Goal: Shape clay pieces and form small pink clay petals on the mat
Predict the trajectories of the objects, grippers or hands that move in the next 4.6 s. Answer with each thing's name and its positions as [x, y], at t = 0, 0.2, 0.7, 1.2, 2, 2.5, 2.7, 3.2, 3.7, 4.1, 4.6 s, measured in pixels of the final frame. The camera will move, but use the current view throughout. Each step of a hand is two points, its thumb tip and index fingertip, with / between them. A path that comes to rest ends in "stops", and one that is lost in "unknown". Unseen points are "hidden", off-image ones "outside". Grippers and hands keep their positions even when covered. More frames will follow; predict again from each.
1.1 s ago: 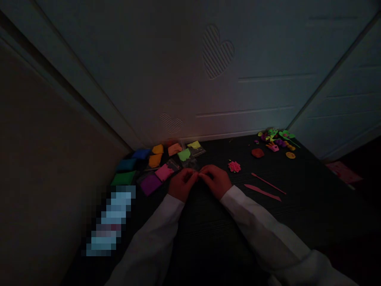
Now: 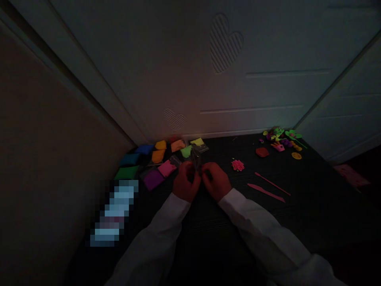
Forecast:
clear bag of dark clay: [196, 163] [197, 163] [198, 164] [199, 165] [200, 162] [199, 164] [201, 167] [199, 170] [198, 169] [197, 168] [194, 168]
left hand: [199, 173]/[194, 163] [199, 172]/[192, 158] [196, 171]/[197, 163] [198, 172]/[200, 167] [191, 164]/[187, 158] [192, 164]/[188, 161] [193, 165]/[190, 162] [196, 168]/[192, 165] [199, 171]/[194, 165] [199, 171]/[194, 163] [201, 173]/[195, 162]
right hand: [205, 174]/[200, 171] [204, 174]/[198, 169] [206, 173]/[201, 167] [206, 171]/[201, 168] [210, 163]/[212, 161] [206, 171]/[203, 169] [210, 168]/[204, 167] [205, 178]/[202, 168] [203, 178]/[201, 170] [203, 178]/[201, 172] [202, 178]/[200, 174]

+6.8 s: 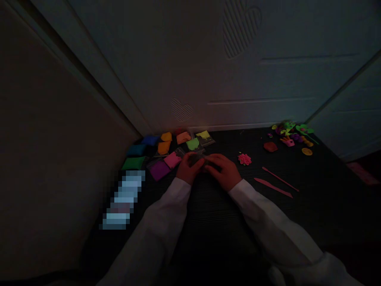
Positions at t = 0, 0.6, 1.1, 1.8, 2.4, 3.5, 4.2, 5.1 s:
clear bag of dark clay: [198, 158] [199, 161] [194, 156] [198, 160] [190, 154] [193, 157] [190, 150] [199, 152]
small dark clay lump: hidden hidden [238, 148] hidden hidden hidden [216, 157] hidden
left hand: [203, 160]/[197, 155] [204, 161]/[199, 157] [191, 154]/[190, 152] [205, 161]/[199, 156] [183, 151]/[181, 149] [189, 153]/[186, 151] [189, 154]/[181, 147] [198, 159]/[191, 146]
right hand: [208, 167]/[204, 158] [206, 171]/[202, 167] [238, 147]/[235, 146] [208, 171]/[206, 168] [217, 178]/[208, 168] [238, 144]/[237, 163] [217, 161]/[216, 153] [205, 177]/[207, 170]

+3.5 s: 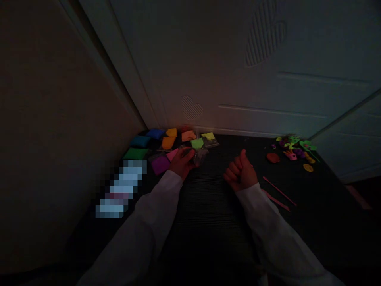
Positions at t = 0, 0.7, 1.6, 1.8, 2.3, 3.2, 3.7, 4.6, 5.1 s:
clear bag of dark clay: [197, 156] [195, 149] [203, 153] stops
small dark clay lump: hidden [221, 160] hidden hidden [210, 183] [210, 183] [210, 183] [210, 183] [208, 177]
pink clay flower: [247, 166] [247, 166] [247, 166] [247, 166] [246, 165] [218, 170] [213, 163] [225, 161] [241, 167]
left hand: [194, 152]/[191, 149] [194, 154]/[186, 145] [201, 159]/[196, 146] [204, 163]/[204, 153] [206, 167]/[208, 164] [214, 170]/[212, 156] [209, 164]/[208, 153] [212, 169]/[212, 158] [216, 187]/[215, 174]
right hand: [244, 150]/[241, 169] [221, 164]/[221, 156] [207, 178]/[209, 172] [213, 173]/[214, 170] [239, 168]/[249, 163] [216, 176]/[216, 160] [221, 168]/[221, 156] [228, 163]/[226, 159] [244, 165]/[244, 163]

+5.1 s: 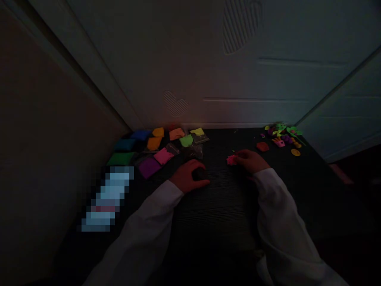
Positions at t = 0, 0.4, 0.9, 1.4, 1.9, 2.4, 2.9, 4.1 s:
clear bag of dark clay: [194, 152] [194, 152] [194, 152] [194, 152] [194, 152] [195, 154] [202, 159] [197, 166]
small dark clay lump: [199, 174] [173, 160] hidden hidden hidden hidden hidden hidden
left hand: [208, 182]/[206, 170] [175, 150]/[178, 151] [182, 149]/[196, 159] [183, 152]/[209, 157] [197, 160]/[193, 144] [197, 160]/[193, 146] [201, 168]/[202, 156] [203, 171]/[202, 162]
right hand: [235, 158]/[235, 155] [243, 144]/[242, 144] [195, 178]/[190, 162] [200, 173]/[195, 169] [220, 154]/[216, 150] [209, 160]/[208, 157] [206, 166]/[206, 167] [220, 152]/[219, 151]

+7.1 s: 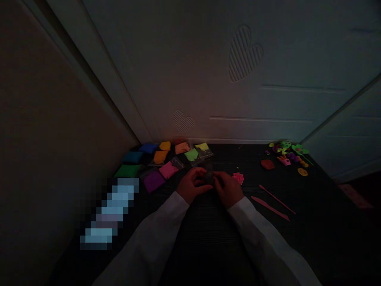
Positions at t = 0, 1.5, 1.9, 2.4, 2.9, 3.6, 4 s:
clear bag of dark clay: [208, 175] [209, 172] [207, 172] [203, 176] [208, 176] [201, 182] [202, 181]
left hand: [212, 188]/[206, 173] [207, 178]/[203, 177] [203, 179]/[205, 173] [208, 182]/[204, 176] [205, 182]/[205, 171] [206, 197]/[208, 188] [209, 197]/[210, 186]
right hand: [216, 180]/[211, 173] [217, 176]/[215, 175] [213, 179]/[210, 179] [213, 181]/[209, 182] [216, 176]/[214, 176] [205, 190]/[204, 177] [207, 187]/[204, 174]

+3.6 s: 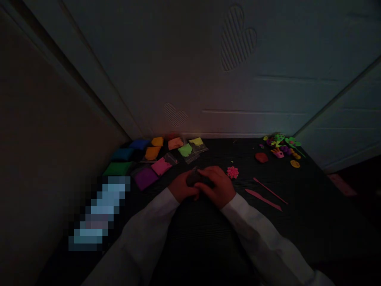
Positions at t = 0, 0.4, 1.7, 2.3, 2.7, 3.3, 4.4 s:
left hand: [199, 192]/[202, 183] [203, 192]/[203, 181] [200, 185]/[201, 174] [202, 184]/[201, 173] [203, 185]/[202, 173] [200, 182]/[200, 171] [204, 194]/[204, 188]
right hand: [198, 185]/[197, 172] [200, 182]/[197, 169] [206, 187]/[205, 186] [203, 183]/[204, 180] [203, 184]/[203, 181] [202, 184]/[202, 182] [201, 186]/[196, 180]

